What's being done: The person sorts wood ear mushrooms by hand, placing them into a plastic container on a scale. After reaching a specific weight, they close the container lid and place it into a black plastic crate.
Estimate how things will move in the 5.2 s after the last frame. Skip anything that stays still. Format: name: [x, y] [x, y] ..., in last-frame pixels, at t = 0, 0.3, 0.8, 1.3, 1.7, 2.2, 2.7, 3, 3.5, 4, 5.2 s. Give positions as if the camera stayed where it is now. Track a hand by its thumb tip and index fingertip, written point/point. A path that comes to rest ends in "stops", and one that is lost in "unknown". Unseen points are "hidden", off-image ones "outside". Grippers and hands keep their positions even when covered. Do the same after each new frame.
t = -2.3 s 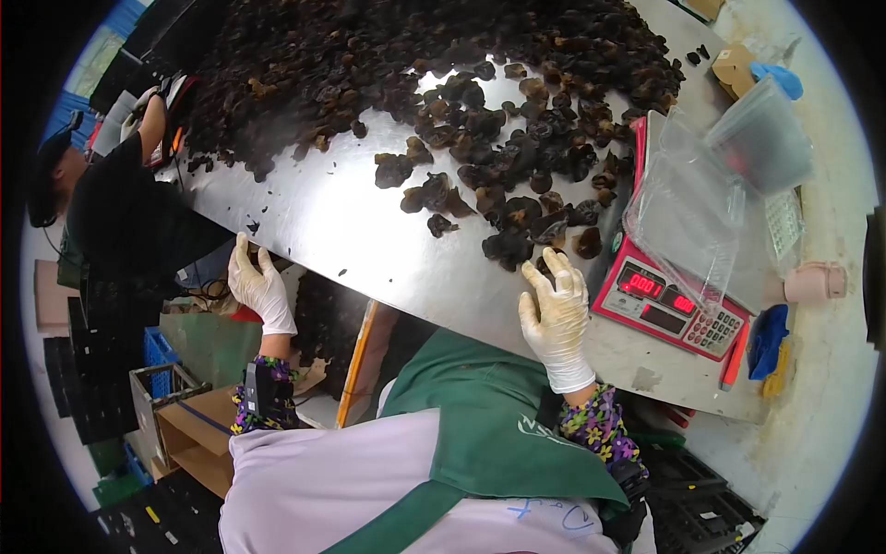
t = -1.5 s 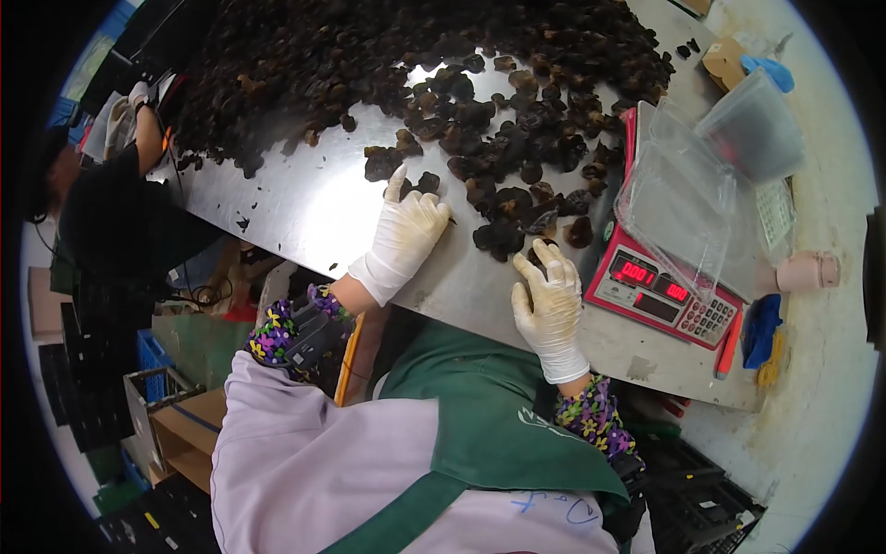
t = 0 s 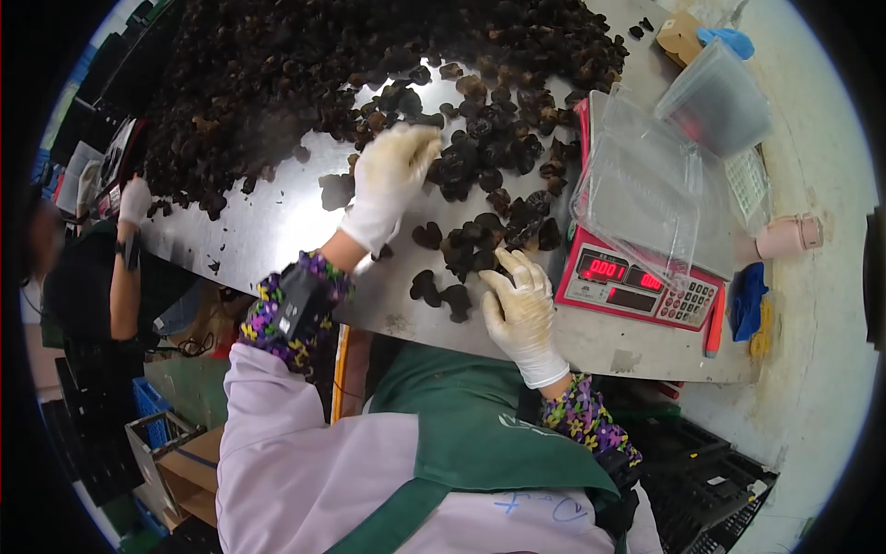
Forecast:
left hand: [437, 146]/[433, 133] [494, 167]/[505, 142] [433, 222]/[442, 210] [468, 255]/[475, 235] [486, 207]/[479, 196] [512, 188]/[523, 173] [410, 185]/[420, 181] [239, 289]/[232, 276] [406, 179]/[420, 156] [467, 168]/[463, 166] [508, 130]/[504, 119]

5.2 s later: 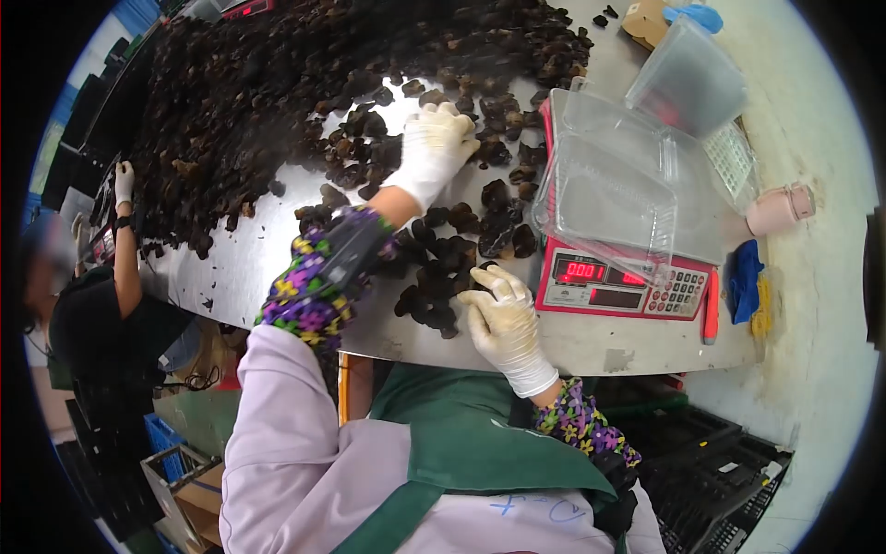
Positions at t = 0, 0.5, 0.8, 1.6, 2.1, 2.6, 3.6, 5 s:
left hand: [472, 141]/[467, 130] [301, 209]/[296, 208] [202, 326]/[180, 322] [440, 216]/[437, 197] [335, 171]/[330, 156] [335, 189]/[326, 176] [295, 223]/[283, 203] [420, 241]/[400, 194]
right hand: [471, 309]/[467, 296] [470, 311]/[464, 298] [470, 311]/[462, 297] [473, 307]/[462, 297] [472, 308]/[462, 298] [471, 308]/[461, 297] [472, 307]/[461, 297] [401, 296]/[419, 215]

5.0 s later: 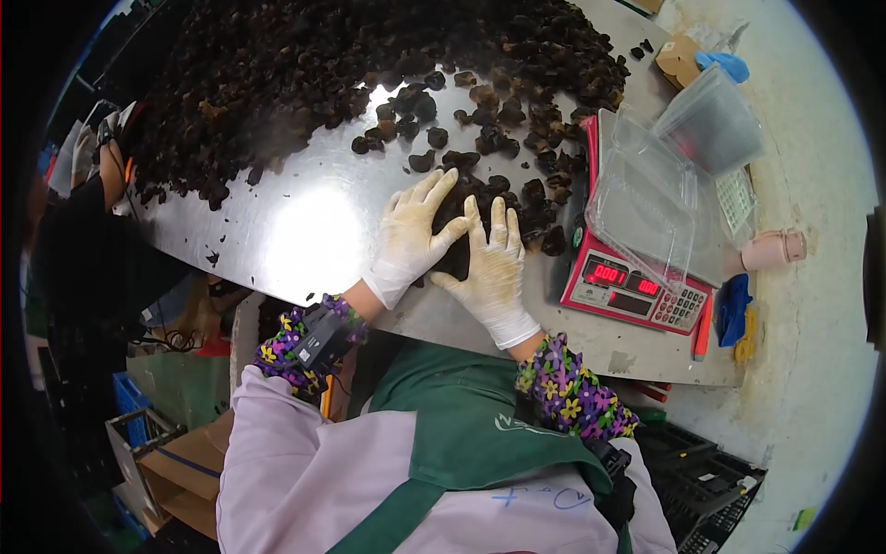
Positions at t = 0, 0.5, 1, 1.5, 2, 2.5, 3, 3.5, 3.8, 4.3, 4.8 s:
handful of wood ear mushrooms: [460, 222] [473, 235] [583, 212] [693, 229] [691, 220] [715, 228] stops
left hand: [466, 223]/[453, 175] [480, 199]/[487, 179] [544, 129]/[556, 128] [681, 180]/[667, 176] [666, 176]/[661, 150] [657, 206]/[669, 161] [427, 277]/[428, 251] [672, 161]/[711, 143] [668, 175]/[686, 183] [594, 131]/[608, 121] [656, 193]/[658, 177]
right hand: [433, 276]/[470, 198] [443, 258]/[481, 190] [488, 229]/[552, 138] [639, 238]/[676, 181] [653, 228]/[673, 186] [713, 235]/[726, 213] [722, 263]/[725, 248] [729, 277]/[730, 262] [732, 287]/[735, 274] [722, 278]/[725, 266] [714, 275]/[717, 262]

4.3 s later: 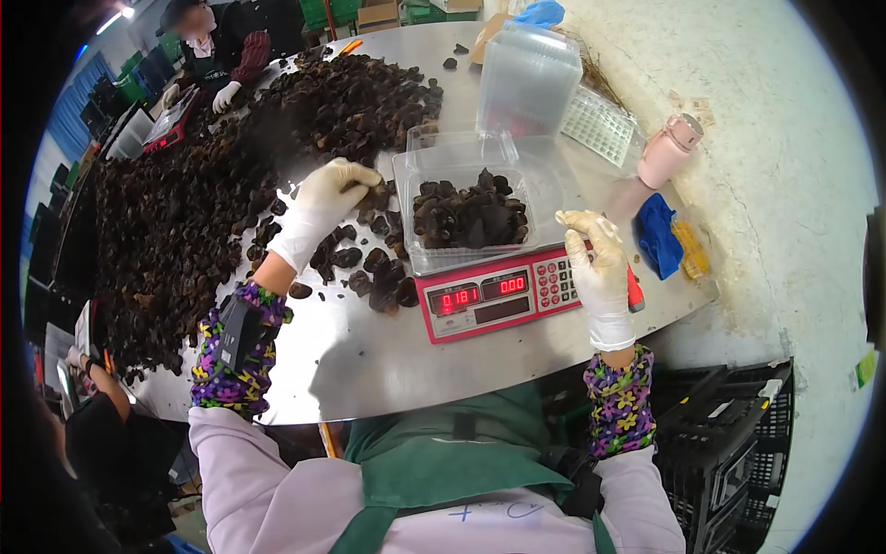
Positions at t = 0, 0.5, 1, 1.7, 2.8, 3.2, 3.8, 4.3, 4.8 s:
clear plastic clamshell container: [468, 201] [468, 201] [468, 201] [468, 201] [470, 210] [485, 257] [560, 299] [451, 211] [441, 218]
handful of wood ear mushrooms: [469, 215] [469, 215] [469, 215] [469, 215] [465, 207] [489, 266] [573, 331] [449, 211] [435, 205]
left hand: [368, 192]/[378, 174] [455, 203]/[449, 188] [411, 194]/[412, 185] [220, 423]/[209, 412] [407, 224]/[411, 224] [423, 309]/[419, 287] [490, 359]/[479, 335] [387, 237]/[384, 205] [389, 246]/[387, 216]
right hand: [568, 233]/[564, 220] [554, 238]/[551, 223] [542, 248]/[537, 232] [552, 234]/[547, 221] [523, 229]/[531, 229] [557, 297]/[559, 284] [624, 355]/[627, 301] [495, 253]/[517, 196] [486, 235]/[474, 222]

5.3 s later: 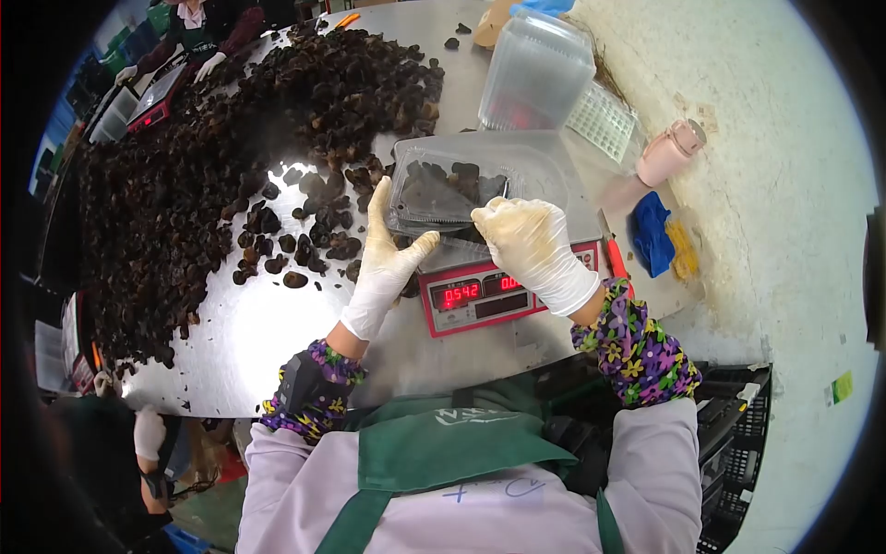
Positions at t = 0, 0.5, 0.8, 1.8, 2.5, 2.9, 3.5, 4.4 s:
clear plastic clamshell container: [447, 201] [452, 195] [444, 194] [464, 178] [451, 183] [451, 183] [453, 179] [443, 185]
handful of wood ear mushrooms: [447, 195] [453, 202] [446, 204] [473, 192] [453, 194] [453, 194] [456, 189] [444, 188]
left hand: [438, 236]/[390, 176] [411, 234]/[376, 185] [425, 213]/[395, 178] [467, 202]/[462, 161] [191, 419]/[183, 417] [221, 323]/[214, 309] [426, 200]/[400, 146] [365, 193]/[364, 187]
right hand: [487, 224]/[490, 226] [504, 167]/[508, 170] [486, 191]/[491, 186] [509, 175]/[518, 169] [537, 195]/[532, 194] [522, 211]/[521, 207] [499, 227]/[494, 214] [512, 207]/[512, 180]

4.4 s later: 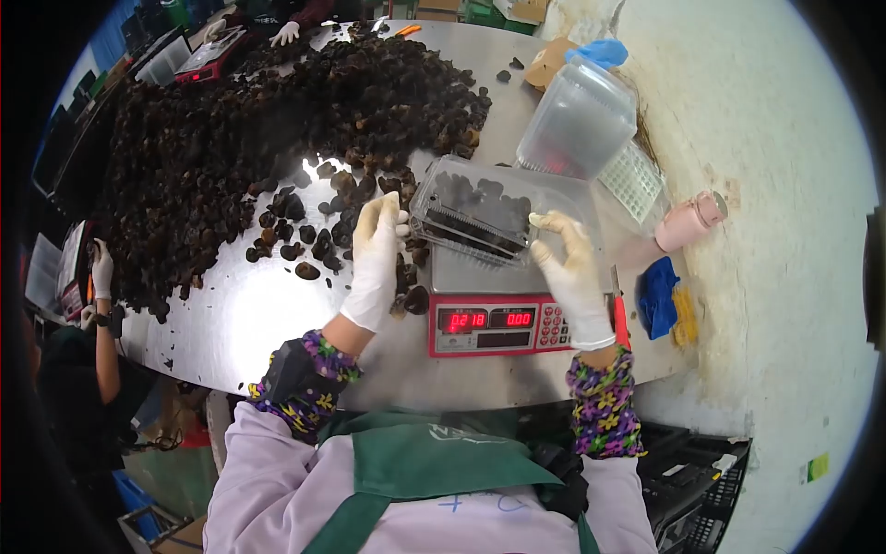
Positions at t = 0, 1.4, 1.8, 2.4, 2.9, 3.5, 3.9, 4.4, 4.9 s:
clear plastic clamshell container: [473, 213] outside [653, 513] [653, 513] hidden hidden hidden hidden hidden
handful of wood ear mushrooms: [473, 216] outside [651, 514] [651, 514] hidden hidden hidden hidden hidden
clear plastic clamshell container: hidden hidden hidden hidden hidden hidden [689, 121] [503, 241] [483, 237]
left hand: [398, 204]/[397, 198] [455, 321]/[458, 313] [421, 308]/[435, 297] [366, 280]/[373, 268] [329, 321]/[330, 311] [313, 354]/[309, 347] [316, 356]/[312, 347] [346, 264]/[336, 216] [350, 252]/[347, 239]
right hand: [534, 247]/[539, 221] outside [682, 536]/[670, 532] outside [780, 401]/[785, 384] [614, 118]/[615, 111] [700, 140]/[712, 135] [511, 302]/[513, 287] [510, 326]/[511, 299]

